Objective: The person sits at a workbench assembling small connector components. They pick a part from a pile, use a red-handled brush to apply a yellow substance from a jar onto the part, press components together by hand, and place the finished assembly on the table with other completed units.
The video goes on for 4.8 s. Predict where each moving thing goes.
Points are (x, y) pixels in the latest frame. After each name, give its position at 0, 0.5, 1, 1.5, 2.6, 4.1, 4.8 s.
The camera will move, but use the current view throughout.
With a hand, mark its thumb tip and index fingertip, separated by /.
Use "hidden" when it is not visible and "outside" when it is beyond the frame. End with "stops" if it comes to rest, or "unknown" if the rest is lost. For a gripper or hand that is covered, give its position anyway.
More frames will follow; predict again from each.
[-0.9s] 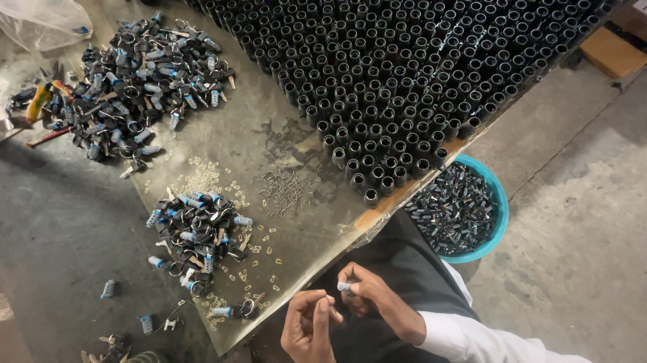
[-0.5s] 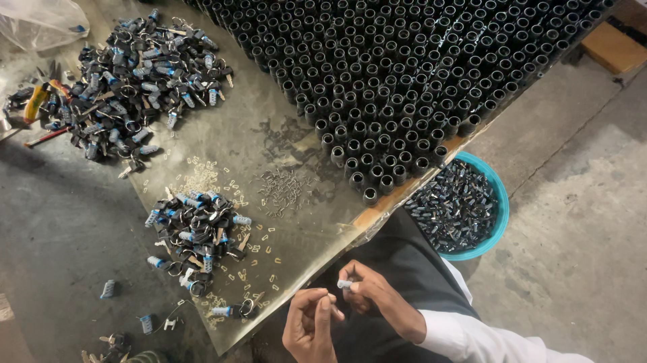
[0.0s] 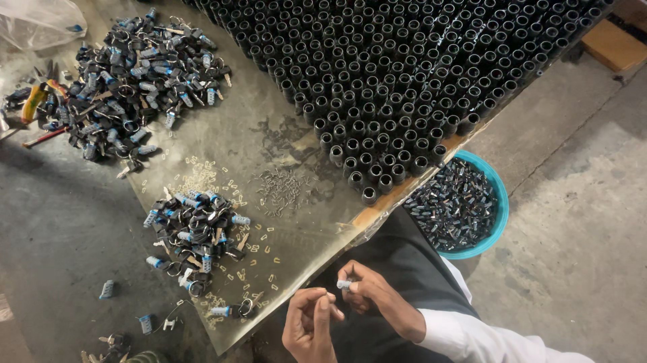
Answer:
gray and blue lock cylinder with key: (344, 284) (344, 284) (344, 284) (345, 284) (349, 290) (384, 275) (313, 289)
left hand: (323, 299)/(322, 291) (319, 299)/(319, 291) (319, 298)/(319, 291) (319, 299)/(318, 292) (322, 306)/(321, 299) (350, 289)/(347, 282) (289, 308)/(281, 303)
right hand: (352, 285)/(346, 285) (351, 285)/(346, 285) (352, 285)/(346, 286) (353, 285)/(346, 286) (355, 292)/(350, 289) (393, 263)/(381, 269) (321, 298)/(321, 291)

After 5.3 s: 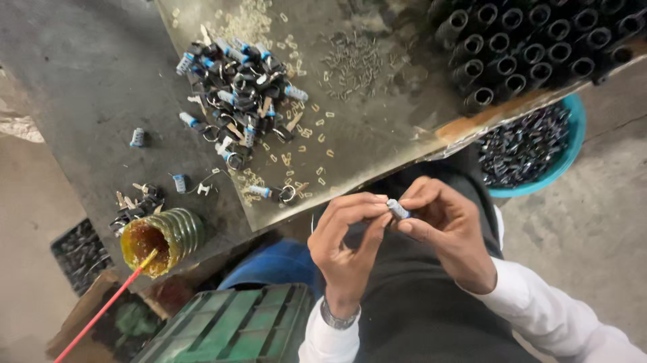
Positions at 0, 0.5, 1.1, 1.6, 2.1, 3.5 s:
gray and blue lock cylinder with key: (398, 209) (418, 204) (416, 212) (414, 221) (409, 214) (410, 196)
left hand: (386, 214)/(379, 207) (409, 210)/(403, 201) (409, 217)/(402, 211) (408, 228)/(396, 220) (327, 184)/(319, 172) (387, 202)/(381, 193)
right hand: (403, 226)/(408, 208) (417, 217)/(433, 209) (418, 222)/(430, 221) (418, 225)/(430, 227) (409, 221)/(420, 205) (411, 206)/(425, 192)

